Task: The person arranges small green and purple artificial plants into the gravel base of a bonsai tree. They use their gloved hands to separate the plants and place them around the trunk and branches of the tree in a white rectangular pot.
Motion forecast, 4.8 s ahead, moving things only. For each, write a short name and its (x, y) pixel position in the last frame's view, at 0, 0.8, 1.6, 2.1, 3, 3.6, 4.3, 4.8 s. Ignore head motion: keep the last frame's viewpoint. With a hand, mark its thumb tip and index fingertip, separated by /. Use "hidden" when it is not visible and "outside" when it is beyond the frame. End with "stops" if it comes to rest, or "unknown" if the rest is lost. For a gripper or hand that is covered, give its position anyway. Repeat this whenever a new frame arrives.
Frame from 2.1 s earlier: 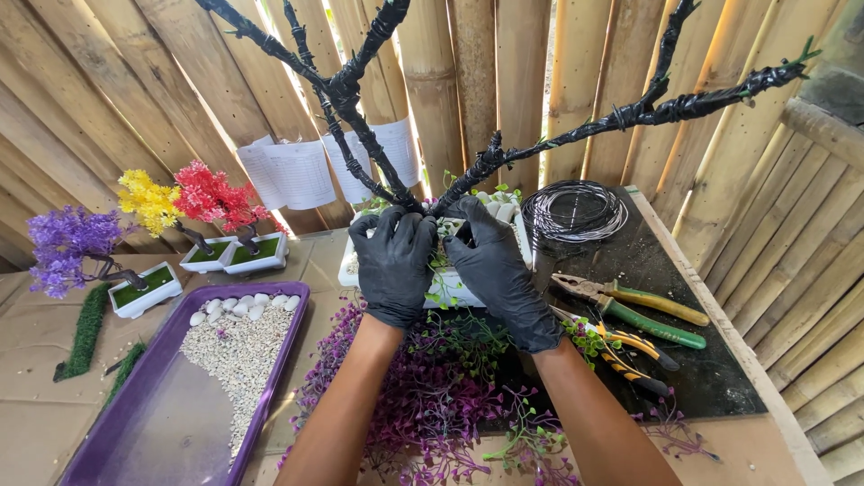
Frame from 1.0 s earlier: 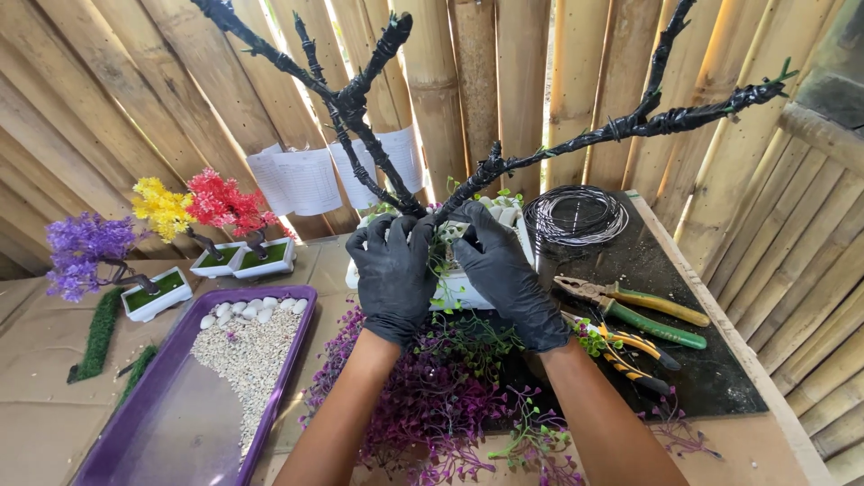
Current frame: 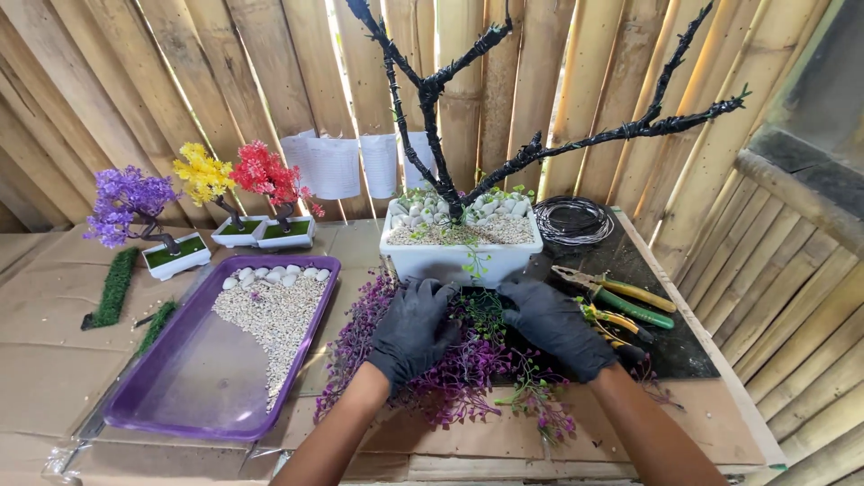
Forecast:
small green plastic sprig: hidden (522, 285) (494, 310) (494, 322) (532, 287) (521, 305) (580, 294) (535, 317)
small green plastic sprig: hidden hidden (434, 297) (415, 319) (408, 334) (481, 341) (515, 319) (520, 300)
bunch of green plastic foliage: (483, 313) (509, 319) (479, 328) (464, 351) (515, 320) (514, 340) (520, 330) (520, 330)
left hand: (452, 330)/(456, 290) (448, 317)/(449, 313) (450, 313)/(434, 313) (422, 329)/(418, 310) (411, 332)/(417, 324) (492, 345)/(497, 342) (518, 320)/(515, 324) (516, 292)/(512, 295)
right hand: (496, 311)/(497, 290) (518, 291)/(523, 275) (494, 324)/(504, 323) (494, 353)/(504, 320) (535, 304)/(529, 299) (523, 316)/(521, 316) (577, 300)/(566, 293) (538, 330)/(528, 319)

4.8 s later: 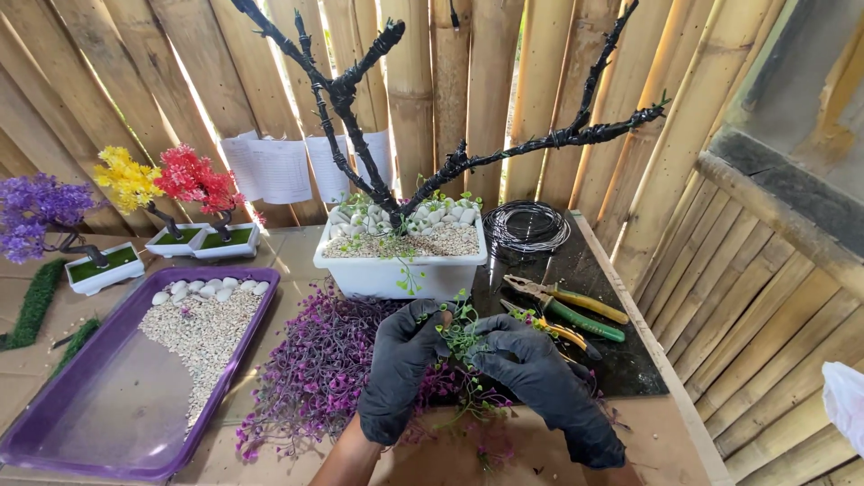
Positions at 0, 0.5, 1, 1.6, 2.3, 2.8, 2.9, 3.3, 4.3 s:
small green plastic sprig: (471, 343) (451, 349) (472, 290) (497, 193) hidden hidden hidden hidden hidden
small green plastic sprig: (455, 324) (426, 344) (308, 302) (292, 263) (299, 264) (306, 268) stops
left hand: (450, 316)/(447, 319) (437, 365)/(427, 352) (326, 303)/(339, 304) (317, 256)/(315, 260) (317, 262)/(316, 263) (322, 265)/(322, 271) (322, 264)/(323, 268) (321, 266)/(321, 269) (327, 267)/(327, 272)
right hand: (473, 358)/(464, 345) (445, 379)/(443, 375) (470, 323)/(467, 317) (472, 190)/(483, 200) (422, 182)/(425, 168) (426, 180)/(414, 173) (414, 188)/(414, 173) (427, 191)/(421, 181) (419, 195)/(421, 190)

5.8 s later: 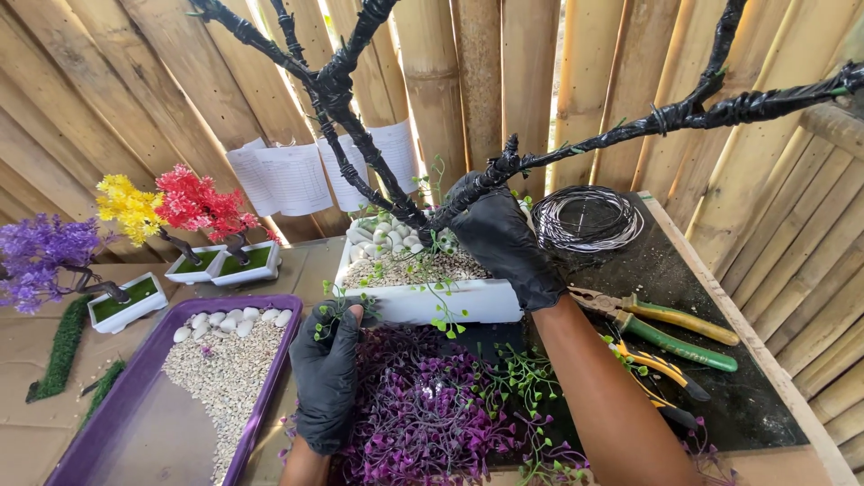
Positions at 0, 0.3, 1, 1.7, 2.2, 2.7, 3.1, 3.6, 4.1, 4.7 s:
small green plastic sprig: (336, 309) (336, 309) (326, 313) (323, 318) (322, 315) (316, 314) (312, 314) (299, 317) (300, 311) (288, 257)
left hand: (357, 309)/(361, 311) (356, 307)/(359, 311) (347, 301)/(350, 307) (343, 306)/(347, 310) (339, 302)/(344, 308) (335, 303)/(338, 308) (331, 301)/(333, 305) (318, 301)/(323, 309) (318, 306)/(330, 315) (314, 252)/(343, 271)
right hand: (487, 194)/(473, 184) (460, 199)/(469, 195) (450, 233)/(476, 205) (422, 257)/(448, 227) (421, 258)/(448, 218) (457, 249)/(482, 210) (434, 248)/(457, 205) (433, 251)/(450, 210) (450, 235)/(437, 221) (486, 214)/(498, 203)

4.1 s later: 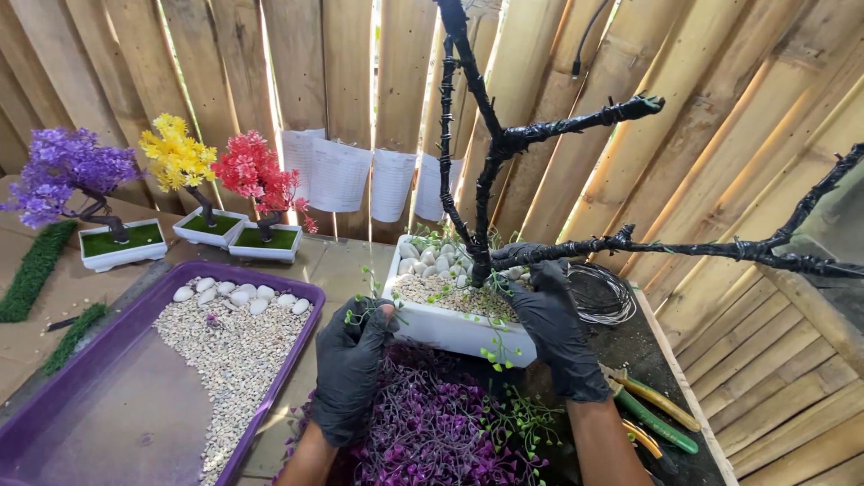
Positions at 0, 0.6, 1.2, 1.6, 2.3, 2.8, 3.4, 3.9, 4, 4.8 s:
small green plastic sprig: (369, 305) (423, 260) (528, 308) (578, 277) (558, 229) (542, 227) (536, 227) (524, 219) stops
left hand: (388, 305)/(394, 316) (456, 264)/(463, 286) (548, 328)/(519, 339) (465, 242)/(451, 248) (474, 263)/(469, 252) (475, 260)/(468, 258) stops
right hand: (503, 273)/(498, 258) (558, 268)/(570, 262) (524, 326)/(535, 337) (586, 306)/(577, 296) (538, 243)/(539, 243) (540, 232)/(530, 229) (500, 253)/(510, 248) (506, 237)/(509, 230) (502, 236)/(510, 228) (474, 242)/(485, 237)

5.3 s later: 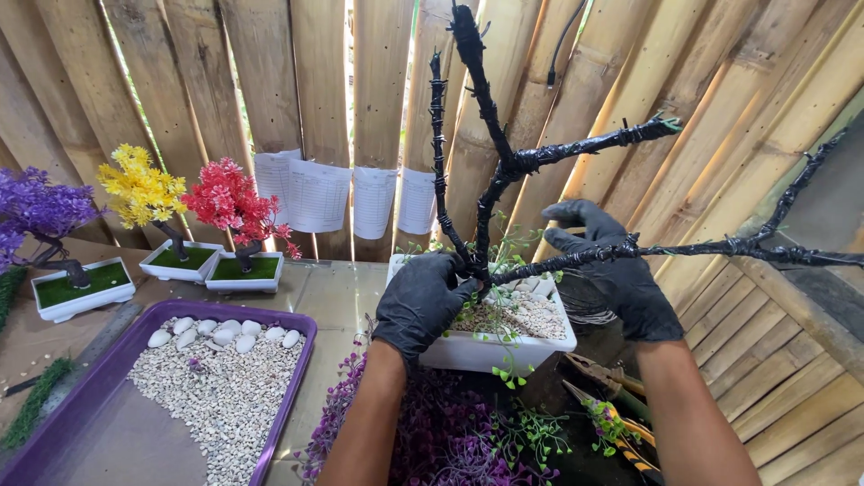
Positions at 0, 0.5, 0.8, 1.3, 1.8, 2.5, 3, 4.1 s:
small green round-leaf sprig: hidden hidden hidden (607, 354) (582, 317) (574, 328) (572, 335) (576, 421)
left hand: (476, 280)/(468, 276) (444, 266)/(436, 274) (455, 268)/(433, 287) (551, 363)/(540, 359) (543, 359)/(547, 345) (526, 347)/(532, 328) (527, 362)/(520, 355) (523, 431)/(517, 416)
right hand: (542, 230)/(547, 210) (549, 431)/(534, 408) (551, 414)/(552, 414) (604, 367)/(591, 362) (552, 350)/(564, 318) (557, 332)/(566, 295) (558, 354)/(553, 359) (542, 414)/(552, 410)

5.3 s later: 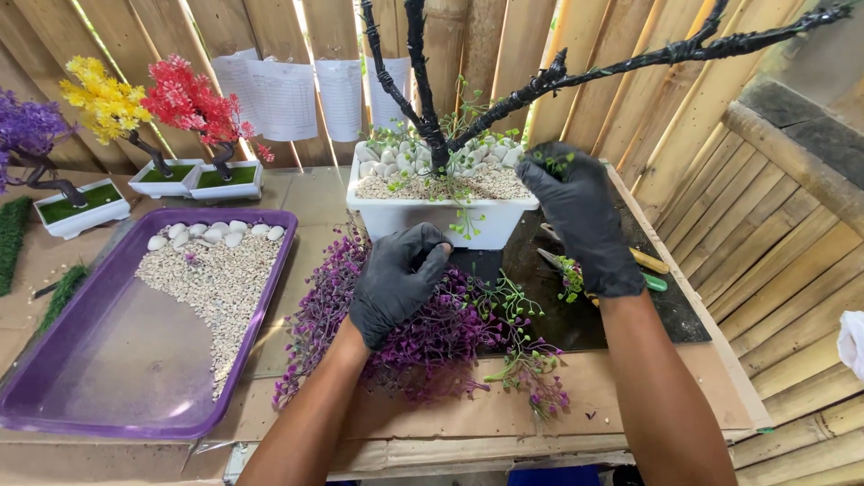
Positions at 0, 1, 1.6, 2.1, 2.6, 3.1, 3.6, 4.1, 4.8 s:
small green round-leaf sprig: (552, 162) (510, 136) (505, 142) (501, 149) (489, 153) (494, 148) (483, 151) (480, 153) (526, 123)
left hand: (449, 248)/(449, 256) (432, 242)/(429, 253) (442, 248)/(430, 260) (432, 244)/(425, 253) (388, 198)/(396, 206) (410, 114)/(397, 116) (416, 104)/(413, 120) (418, 103)/(417, 121) (366, 123)/(368, 126)
right hand: (509, 161)/(519, 155) (485, 137)/(497, 139) (477, 139)/(490, 136) (475, 148)/(480, 134) (466, 149)/(475, 133) (468, 149)/(475, 133) (470, 149)/(472, 137) (468, 153)/(471, 137) (508, 124)/(518, 127)

